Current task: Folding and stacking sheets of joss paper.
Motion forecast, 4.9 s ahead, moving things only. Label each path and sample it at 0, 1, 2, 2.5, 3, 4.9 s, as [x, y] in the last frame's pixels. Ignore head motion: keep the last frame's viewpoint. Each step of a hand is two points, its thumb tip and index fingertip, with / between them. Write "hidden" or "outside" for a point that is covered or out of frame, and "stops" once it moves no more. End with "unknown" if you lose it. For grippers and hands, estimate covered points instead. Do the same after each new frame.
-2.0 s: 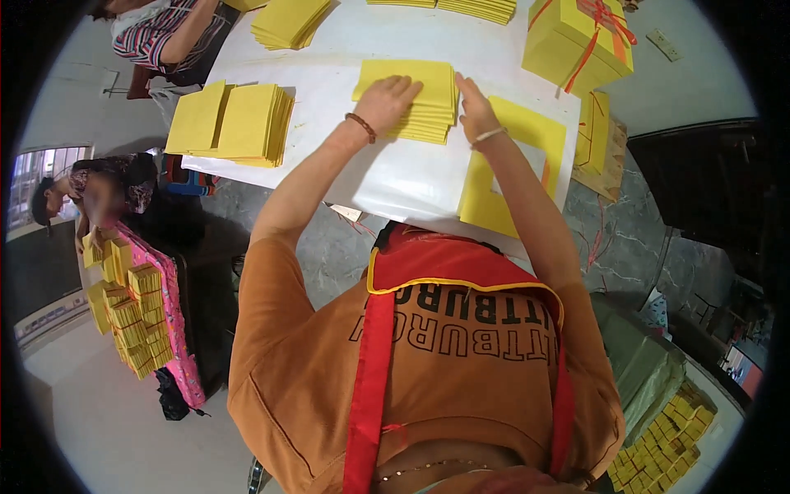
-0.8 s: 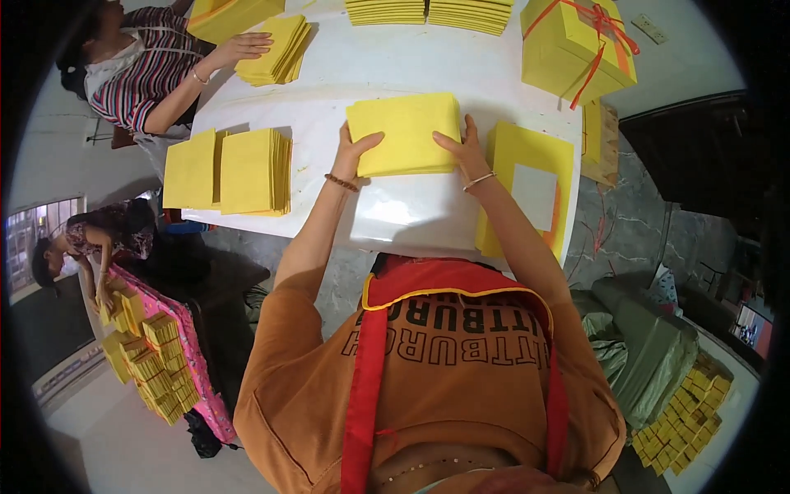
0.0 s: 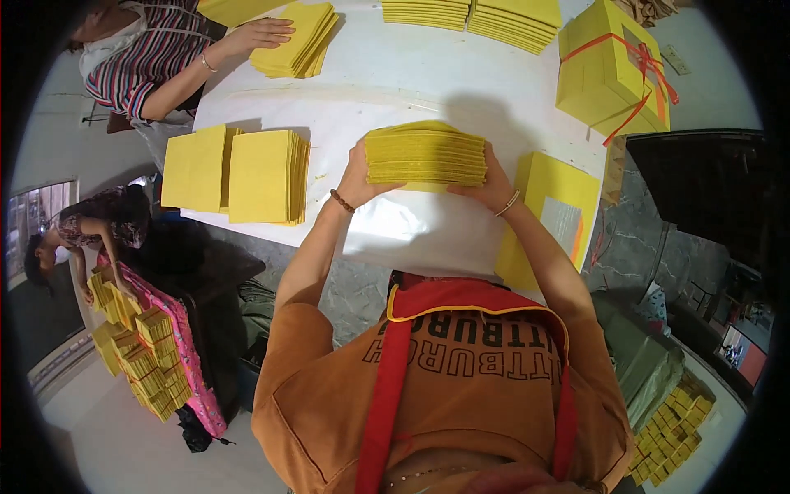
stack of folded yellow joss paper: [425, 156] [495, 172] [470, 199] [477, 204] [474, 204] [412, 123]
left hand: [409, 185]/[390, 136] [464, 178]/[449, 127] [458, 195]/[418, 168] [464, 204]/[455, 162] [460, 205]/[448, 164] [430, 175]/[379, 124]
right hand: [449, 190]/[464, 135] [514, 174]/[488, 165] [488, 194]/[458, 194] [488, 200]/[456, 201] [490, 198]/[455, 200] [458, 163]/[451, 120]

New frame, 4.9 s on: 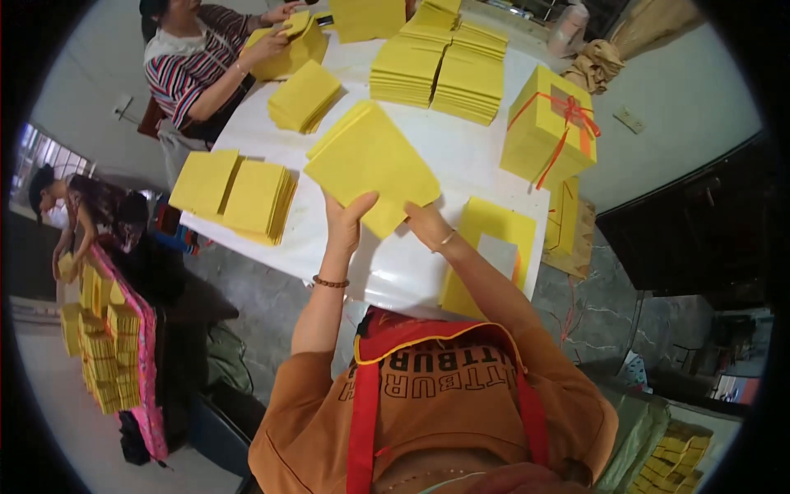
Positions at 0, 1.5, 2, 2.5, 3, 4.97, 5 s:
stack of folded yellow joss paper: [372, 165] [389, 178] [388, 179] [367, 170] [377, 159] [519, 8] [518, 8]
left hand: [377, 198]/[348, 162] [392, 221]/[341, 165] [393, 206]/[359, 171] [338, 169]/[340, 158] [350, 157]/[350, 150] [405, 170]/[408, 158] [405, 171]/[408, 159]
right hand: [404, 199]/[406, 173] [399, 210]/[405, 170] [395, 212]/[399, 168] [428, 170]/[407, 169] [392, 185]/[418, 154] [541, 28]/[530, 29] [541, 24]/[530, 25]

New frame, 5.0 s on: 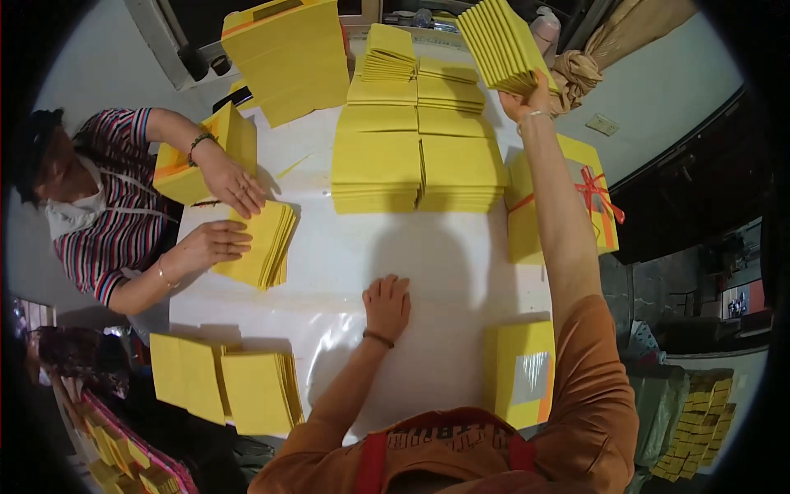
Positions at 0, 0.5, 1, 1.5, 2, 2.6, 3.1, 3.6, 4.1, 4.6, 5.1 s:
stack of folded yellow joss paper: [505, 47] [459, 52] [448, 57] [443, 61] [443, 59] [442, 62] [446, 61] [446, 61] hidden hidden hidden
stack of flat silver-foil joss paper: [522, 373] [522, 373] [522, 373] [522, 373] [522, 373] [522, 373] [522, 373] [522, 373] [510, 361] [509, 366] [520, 374]
left hand: [405, 296]/[405, 281] [409, 311]/[408, 294] [410, 316]/[408, 298] [409, 319]/[407, 299] [409, 319]/[408, 299] [409, 316]/[406, 297] [404, 300]/[402, 283] [417, 311]/[409, 296] [462, 358]/[458, 338] [476, 363]/[462, 342] [509, 418]/[519, 397]
right hand: [536, 66]/[516, 64] [479, 55]/[472, 59] [459, 57]/[463, 79] [454, 59]/[466, 78] [451, 55]/[470, 84] [455, 53]/[474, 85] [426, 198]/[416, 187] [569, 310]/[563, 297] [561, 338]/[547, 323] [545, 347]/[531, 331] [537, 382]/[536, 370]

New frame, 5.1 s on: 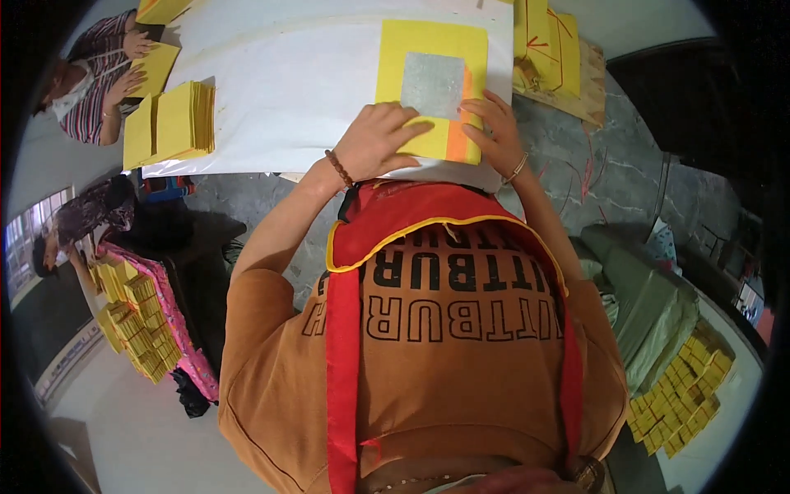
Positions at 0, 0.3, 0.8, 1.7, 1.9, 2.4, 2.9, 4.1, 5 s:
left hand: [413, 151]/[422, 116] [414, 162]/[431, 125] [401, 122]/[385, 85] [416, 130]/[413, 127] [415, 125]/[414, 122] [412, 122]/[409, 125] [408, 115]/[405, 120] [385, 116]/[405, 101] [387, 118]/[388, 114]
right hand: [471, 124]/[468, 106] [480, 122]/[479, 96] [514, 118]/[505, 92] [487, 126]/[475, 128] [490, 122]/[476, 124] [492, 118]/[473, 115] [465, 132]/[469, 117] [474, 121]/[476, 102] [466, 130]/[469, 118]

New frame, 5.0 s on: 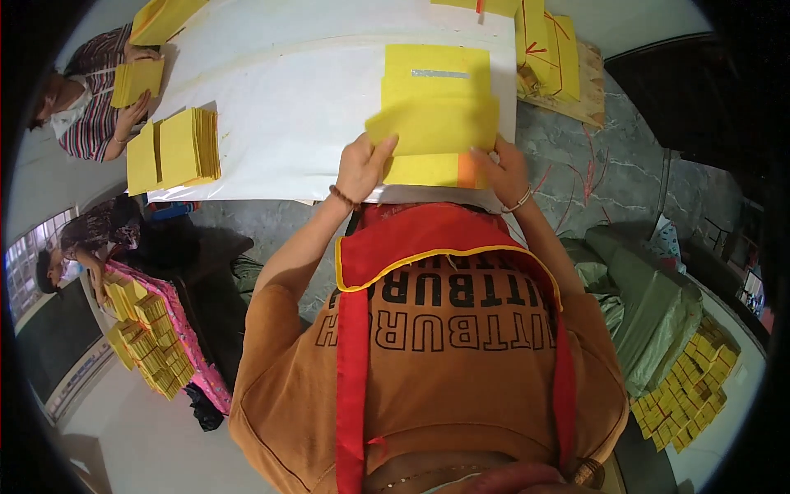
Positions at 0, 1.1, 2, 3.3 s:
yellow joss paper sheet: [434, 119] [436, 111] [438, 112] [315, 104]
left hand: [393, 144]/[393, 138] [453, 131]/[448, 93] [449, 152]/[454, 110] [335, 123]/[322, 103]
right hand: [472, 153]/[474, 139] [472, 128]/[480, 111] [449, 163]/[465, 125] [501, 143]/[516, 118]

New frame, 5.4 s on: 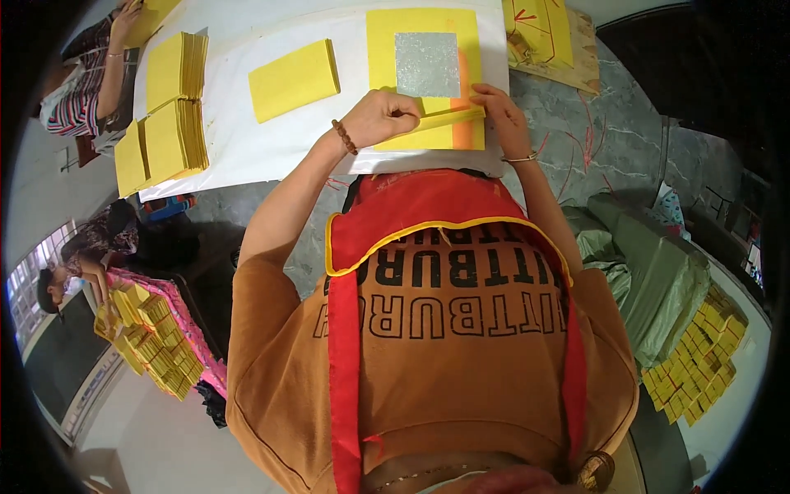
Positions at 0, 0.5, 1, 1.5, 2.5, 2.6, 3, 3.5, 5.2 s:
yellow joss paper sheet: [426, 74] [426, 72] [430, 108] [427, 85] [425, 83] [425, 83] [427, 82] [278, 71] [296, 77]
left hand: [412, 122]/[413, 125] [386, 138]/[397, 99] [375, 139]/[393, 122] [384, 91]/[374, 103] [452, 115]/[453, 74] [452, 116]/[453, 74] [435, 111]/[450, 82] [289, 86]/[294, 58] [421, 121]/[416, 119]
right hand: [482, 105]/[473, 99] [474, 124]/[471, 106] [474, 138]/[470, 123] [468, 101]/[477, 76] [458, 125]/[467, 91] [449, 137]/[457, 100] [493, 101]/[486, 83] [513, 101]/[507, 88] [482, 101]/[472, 100]

